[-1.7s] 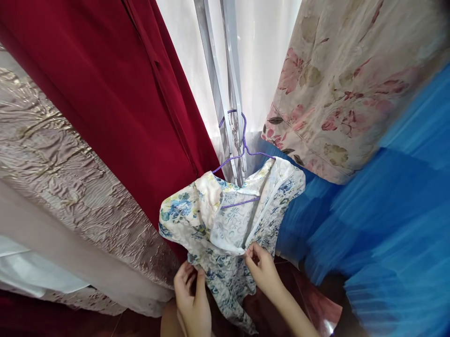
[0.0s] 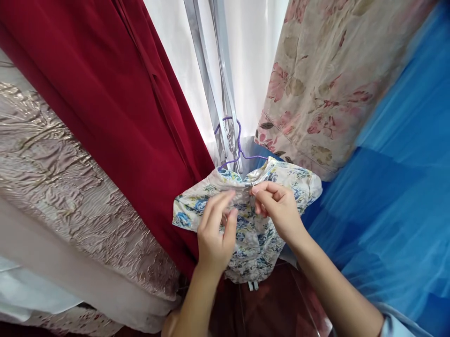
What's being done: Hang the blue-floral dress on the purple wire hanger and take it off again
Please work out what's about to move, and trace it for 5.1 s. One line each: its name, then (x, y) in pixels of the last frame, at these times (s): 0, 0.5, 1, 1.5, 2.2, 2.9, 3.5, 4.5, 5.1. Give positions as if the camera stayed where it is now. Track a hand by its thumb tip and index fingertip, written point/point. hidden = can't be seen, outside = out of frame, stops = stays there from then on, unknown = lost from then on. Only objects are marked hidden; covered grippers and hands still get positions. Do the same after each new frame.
white blue-floral dress: (247, 220) (250, 220) (264, 227) (288, 230) (286, 279) (255, 271) (235, 260) (237, 256) (262, 231)
left hand: (235, 214)/(238, 200) (202, 163)/(203, 164) (180, 210)/(180, 210) (269, 240)/(272, 245) (270, 259)/(272, 244) (210, 294)/(212, 275) (178, 260)/(173, 268) (211, 174)/(205, 181) (208, 184)/(197, 203)
right hand: (253, 189)/(252, 198) (249, 214)/(255, 224) (270, 265)/(278, 271) (278, 267)/(283, 275) (289, 297)/(274, 271) (272, 189)/(263, 177) (271, 208)/(260, 202) (272, 217)/(259, 216) (296, 169)/(294, 156)

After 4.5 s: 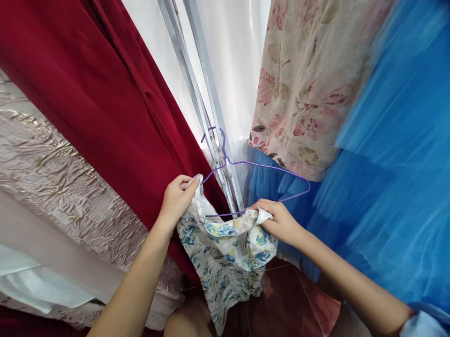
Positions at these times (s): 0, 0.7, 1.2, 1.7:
white blue-floral dress: (225, 255) (249, 232) (249, 230) (249, 239)
left hand: (201, 179)/(197, 185) (198, 189)/(189, 206) (188, 191)/(189, 191) (190, 188)/(182, 190)
right hand: (260, 218)/(247, 217) (284, 171)/(282, 158) unknown

